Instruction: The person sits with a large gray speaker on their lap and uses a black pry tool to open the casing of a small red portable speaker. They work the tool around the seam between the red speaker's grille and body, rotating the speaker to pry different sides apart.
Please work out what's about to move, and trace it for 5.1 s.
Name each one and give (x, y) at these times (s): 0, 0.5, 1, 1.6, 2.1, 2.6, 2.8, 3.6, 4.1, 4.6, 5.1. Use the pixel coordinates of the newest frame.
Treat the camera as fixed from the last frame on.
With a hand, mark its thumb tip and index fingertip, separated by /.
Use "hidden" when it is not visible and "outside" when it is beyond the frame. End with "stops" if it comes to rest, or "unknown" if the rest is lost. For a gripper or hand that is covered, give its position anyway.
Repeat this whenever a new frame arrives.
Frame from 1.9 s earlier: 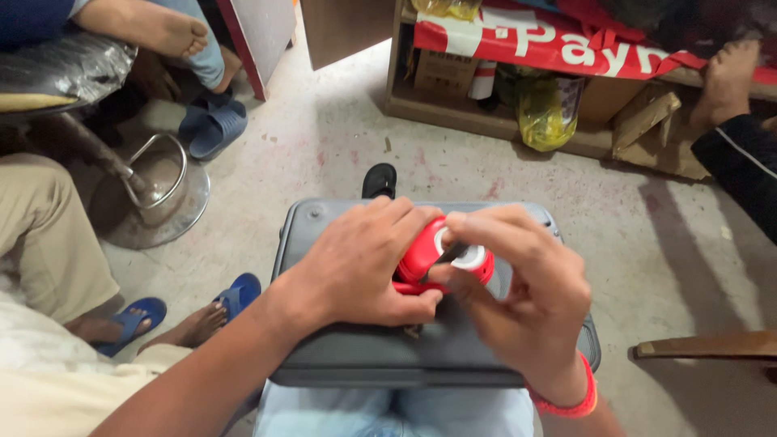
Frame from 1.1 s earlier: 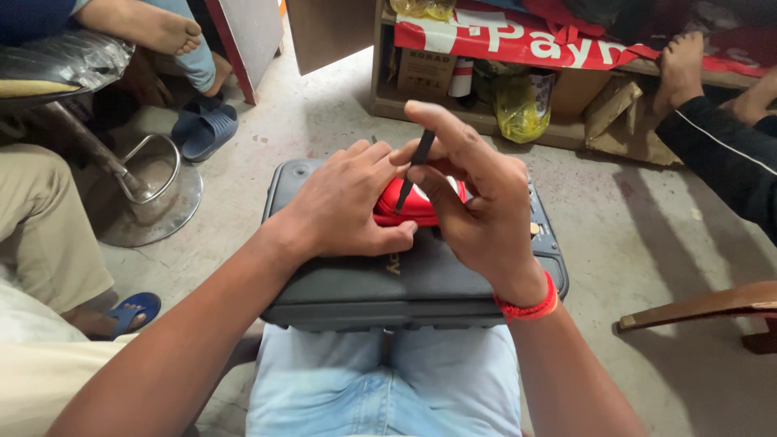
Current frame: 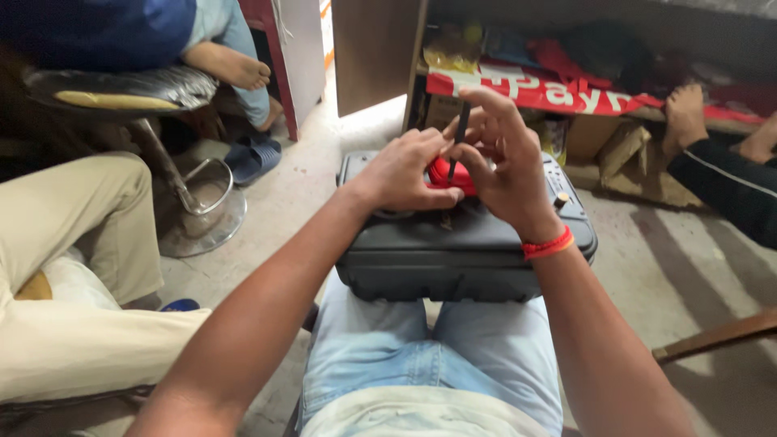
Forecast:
black pry tool: (459, 138) (457, 133) (457, 134) (460, 137) (461, 138) (470, 138) (468, 142) (460, 146) (456, 146) (457, 145) (547, 107)
left hand: (459, 197)/(451, 150) (457, 194)/(452, 142) (457, 196)/(447, 155) (460, 203)/(450, 139) (460, 206)/(450, 150) (460, 208)/(457, 145) (460, 207)/(458, 147) (452, 209)/(451, 144) (452, 208)/(451, 143) (453, 211)/(454, 145) (446, 207)/(463, 143)
right hand: (449, 150)/(466, 93) (446, 153)/(461, 89) (446, 156)/(461, 89) (444, 156)/(468, 84) (459, 155)/(468, 87) (455, 147)/(480, 93) (455, 150)/(479, 94) (450, 157)/(465, 102) (440, 163)/(458, 100) (443, 163)/(462, 101) (527, 113)/(593, 58)

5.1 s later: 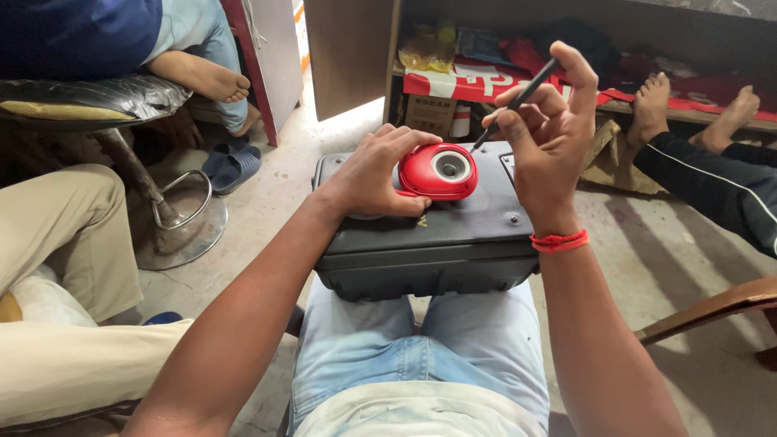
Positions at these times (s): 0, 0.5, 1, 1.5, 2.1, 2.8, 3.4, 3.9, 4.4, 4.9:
black pry tool: (516, 103) (493, 141) (482, 147) stops
right hand: (498, 110)/(556, 55) (478, 150)/(509, 92) (464, 159)/(489, 106) (467, 157)/(489, 103) (466, 154)/(485, 101) (470, 154)/(488, 110) (472, 156)/(483, 105) (456, 164)/(481, 99) (457, 165)/(485, 102) (454, 169)/(486, 104)

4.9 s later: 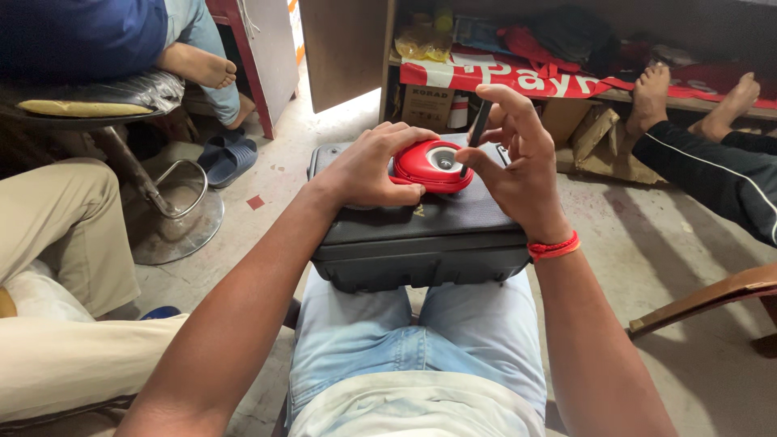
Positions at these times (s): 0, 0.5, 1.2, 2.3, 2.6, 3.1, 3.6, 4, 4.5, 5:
right hand: (450, 158)/(482, 91) (460, 149)/(482, 95) stops

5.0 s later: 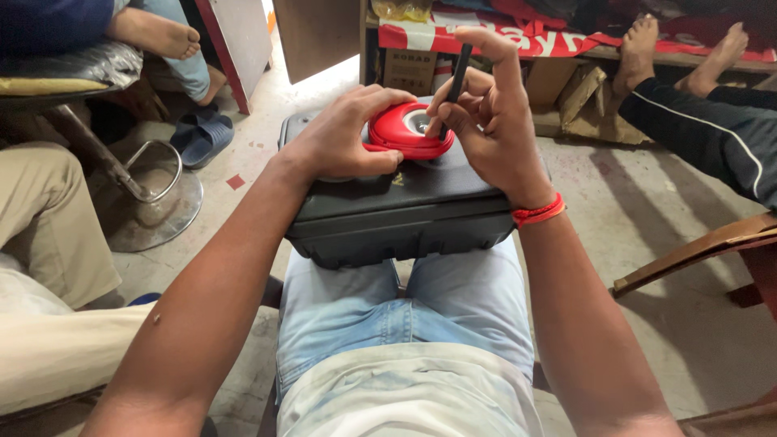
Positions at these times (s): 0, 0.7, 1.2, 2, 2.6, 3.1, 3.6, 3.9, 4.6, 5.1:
black pry tool: (455, 90) (460, 94) (467, 118) (528, 131) (524, 117) (521, 124) (497, 100) (513, 123) (461, 195) (446, 216)
left hand: (395, 161)/(411, 99) (399, 176)/(410, 105) (417, 176)/(412, 107) (412, 177)/(414, 108) (411, 176)/(421, 107) (407, 176)/(423, 106) (405, 185)/(414, 109) (410, 185)/(414, 113) stops
right hand: (436, 109)/(464, 44) (444, 121)/(465, 43) (452, 154)/(483, 84) (530, 111)/(502, 128) (502, 125)/(552, 70) (496, 131)/(500, 114) (486, 115)/(526, 50) (499, 135)/(538, 79) (478, 194)/(462, 180) (503, 190)/(477, 209)

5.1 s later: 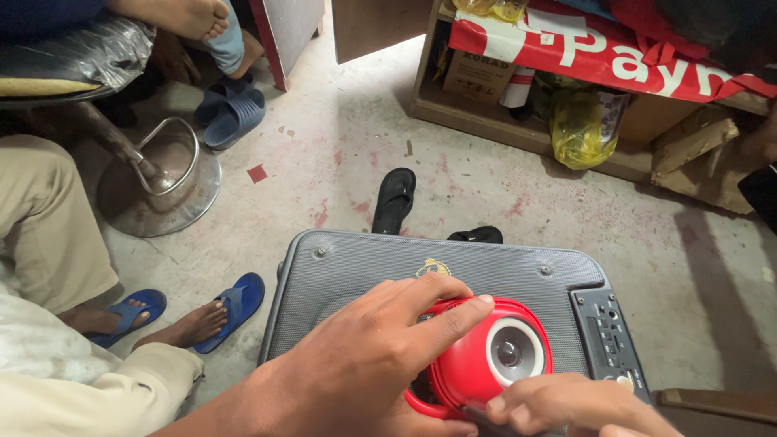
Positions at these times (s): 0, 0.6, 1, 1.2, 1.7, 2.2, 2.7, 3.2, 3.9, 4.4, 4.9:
small red portable speaker: (486, 359) (483, 356) (486, 354) (487, 357) (488, 353) (485, 355) (482, 347) (480, 344) (478, 338) (468, 296) (482, 356)
black pry tool: (498, 420) (550, 417) (537, 416) (540, 415) (501, 421) (656, 395) (640, 407) (596, 399) (573, 385) (502, 350) (575, 389)
left hand: (462, 436)/(481, 306) outside/(482, 305) outside/(483, 304) (461, 435)/(486, 303) (451, 427)/(481, 307) (449, 413)/(487, 306) (443, 406)/(495, 357) (444, 397)/(494, 350) (467, 410)/(488, 338) (449, 362)/(475, 300) (478, 416)/(493, 295)
right hand: (598, 429)/(547, 423) (615, 398)/(542, 397) (594, 404)/(545, 385) (612, 399)/(543, 396) outside/(541, 408) (650, 397)/(707, 340) (636, 410)/(720, 376) (657, 388)/(588, 381) (635, 370)/(592, 366) (558, 414)/(536, 381) (545, 406)/(626, 360)

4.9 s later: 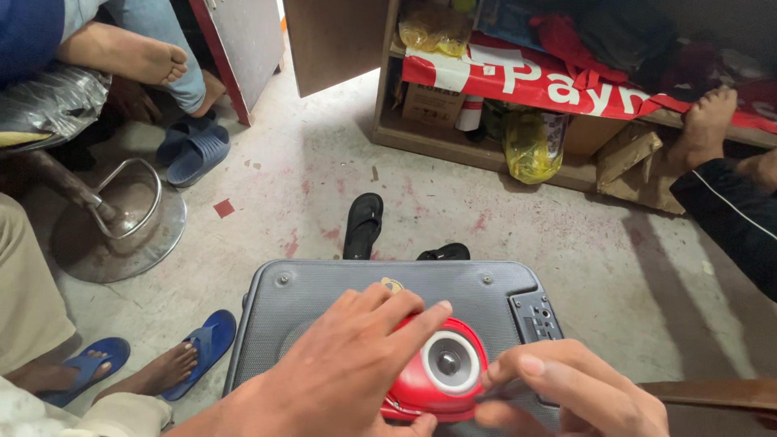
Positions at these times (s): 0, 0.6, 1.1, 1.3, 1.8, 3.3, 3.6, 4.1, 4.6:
small red portable speaker: (432, 369) (441, 370) (442, 373) (441, 373) (442, 375) (445, 382) (444, 386) (444, 387) (444, 342)
black pry tool: (507, 390) (515, 395) (517, 410) (516, 411) (536, 411) hidden hidden hidden hidden
small silver tool bit: hidden hidden hidden hidden hidden (516, 398) (516, 398) (498, 383) (479, 366)
left hand: (432, 427)/(438, 311) (440, 424)/(449, 317) (422, 414)/(451, 321) (437, 428)/(454, 319) outside/(454, 323) outside/(454, 328) (443, 420)/(456, 328) (443, 422)/(451, 332) (424, 357)/(427, 344)
right hand: (488, 410)/(541, 358) (519, 407)/(539, 363) (560, 389)/(521, 389) (555, 390)/(517, 394) (587, 380)/(535, 394) (558, 410)/(561, 370) (519, 422)/(527, 371) (517, 396)/(517, 380) (447, 363)/(452, 353)

